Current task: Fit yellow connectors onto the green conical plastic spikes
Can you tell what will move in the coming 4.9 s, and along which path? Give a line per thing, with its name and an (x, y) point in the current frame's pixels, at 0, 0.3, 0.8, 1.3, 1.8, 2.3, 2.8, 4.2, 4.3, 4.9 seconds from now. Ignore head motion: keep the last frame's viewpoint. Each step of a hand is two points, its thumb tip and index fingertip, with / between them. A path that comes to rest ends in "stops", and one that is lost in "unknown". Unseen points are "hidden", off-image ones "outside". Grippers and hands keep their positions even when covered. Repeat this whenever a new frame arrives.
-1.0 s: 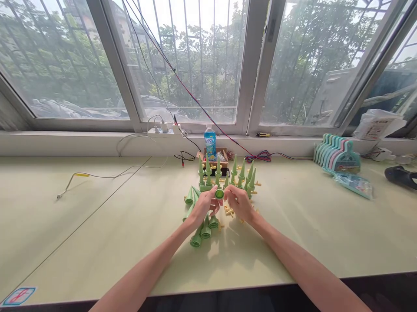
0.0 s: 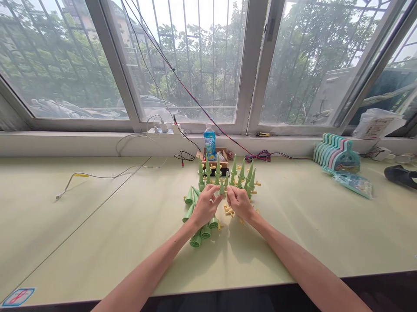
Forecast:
left hand: (225, 195)/(226, 191) (215, 185)/(219, 190) (222, 190)/(219, 200) (224, 195)/(223, 193) (213, 183)/(217, 195) (219, 188)/(222, 201) (221, 190)/(220, 200) (221, 195)/(224, 191) (222, 194)/(222, 193) (218, 200)/(219, 200)
right hand: (228, 187)/(231, 200) (229, 186)/(231, 197) (227, 188)/(231, 200) (229, 187)/(233, 200) (229, 187)/(230, 197) (226, 190)/(227, 201) (226, 190)/(230, 200) (220, 195)/(229, 202) (222, 192)/(230, 202) (227, 199)/(229, 204)

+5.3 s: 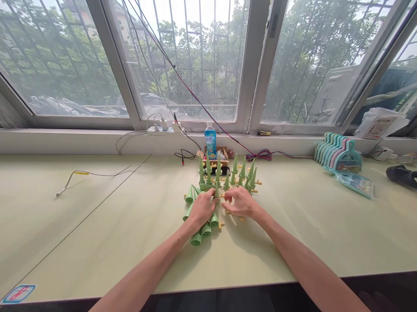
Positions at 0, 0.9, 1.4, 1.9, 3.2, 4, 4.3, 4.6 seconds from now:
left hand: (217, 198)/(218, 198) (217, 193)/(213, 192) (225, 198)/(219, 207) (220, 194)/(220, 202) (216, 192)/(217, 194) (217, 188)/(217, 189) stops
right hand: (224, 203)/(229, 204) (224, 200)/(227, 205) (225, 194)/(227, 199) (225, 191)/(223, 192) (228, 185)/(227, 189) (225, 189)/(223, 191) stops

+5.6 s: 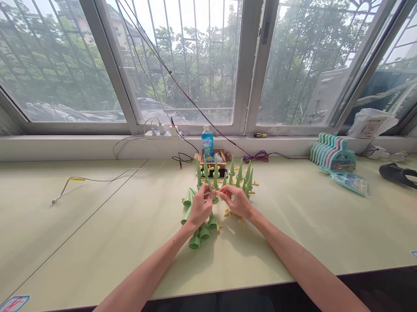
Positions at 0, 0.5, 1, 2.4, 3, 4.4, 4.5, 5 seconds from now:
right hand: (220, 194)/(220, 195) (222, 192)/(227, 203) (222, 193)/(225, 201) (220, 194)/(225, 203) (220, 196)/(221, 199) (221, 193)/(226, 201) (220, 194)/(226, 201) (215, 206)/(223, 206)

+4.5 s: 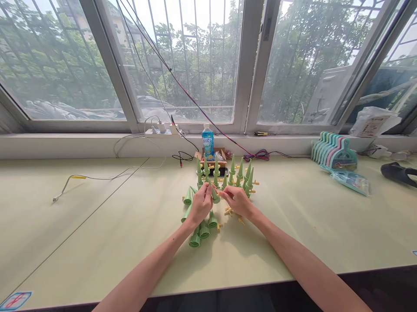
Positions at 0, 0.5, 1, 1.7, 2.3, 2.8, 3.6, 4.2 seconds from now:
green conical plastic spike: (215, 195) (214, 194) (214, 197) (214, 197) (213, 198) (214, 199) (215, 198) (210, 188)
left hand: (213, 186)/(216, 191) (214, 186)/(217, 190) (218, 189)/(215, 195) (217, 188)/(213, 196) (218, 189)/(213, 196) (218, 190)/(212, 194) (219, 193)/(215, 194) (206, 182)/(206, 182)
right hand: (221, 192)/(226, 200) (216, 204)/(223, 205) (215, 203)/(225, 207) (214, 203)/(225, 207) (216, 204)/(225, 208) (220, 196)/(229, 203) (221, 193)/(230, 202) (222, 188)/(232, 199)

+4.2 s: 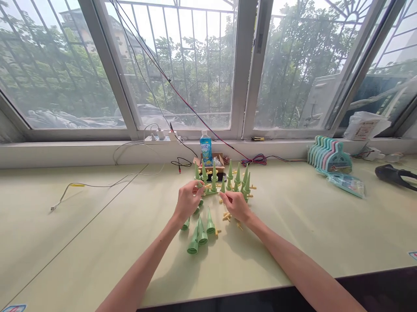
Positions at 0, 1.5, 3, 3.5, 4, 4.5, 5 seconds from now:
green conical plastic spike: (209, 193) (208, 199) (212, 195) (220, 189) (212, 190) stops
yellow plastic connector: (218, 232) (218, 232) (218, 232) (218, 232) (218, 232) (218, 231) (217, 223)
left hand: (205, 187)/(206, 187) (200, 187)/(198, 189) (210, 200)/(208, 200) (219, 197)/(217, 199) (215, 194)/(212, 200) stops
right hand: (221, 194)/(231, 204) (219, 196)/(228, 208) (228, 199)/(223, 198) (223, 201)/(220, 203) (221, 218)/(226, 218) (219, 233)/(221, 231) (220, 223)/(221, 225)

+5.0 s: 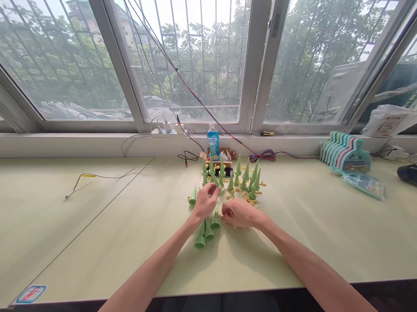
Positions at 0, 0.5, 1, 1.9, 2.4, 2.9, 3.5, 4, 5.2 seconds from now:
green conical plastic spike: (217, 184) (217, 184) (221, 185) (238, 203) (241, 206) (231, 206) (227, 202) stops
yellow plastic connector: (223, 218) (223, 205) (226, 188) hidden hidden hidden hidden hidden hidden
pile of yellow plastic connectors: (235, 212) (235, 212) (235, 212) (235, 212) (235, 211) (237, 204) (234, 209) (233, 214) (232, 208)
left hand: (221, 187)/(219, 193) (221, 186)/(218, 192) (225, 190)/(221, 193) (229, 195)/(226, 193) (228, 195)/(227, 192) (228, 195)/(226, 192) (226, 193)/(224, 189) stops
right hand: (226, 218)/(227, 219) (226, 208)/(223, 212) (229, 188)/(228, 192) (238, 195)/(238, 197) (241, 214)/(251, 201) (227, 212)/(236, 198) (222, 204)/(232, 189) (223, 201)/(230, 188) (223, 206)/(231, 186)

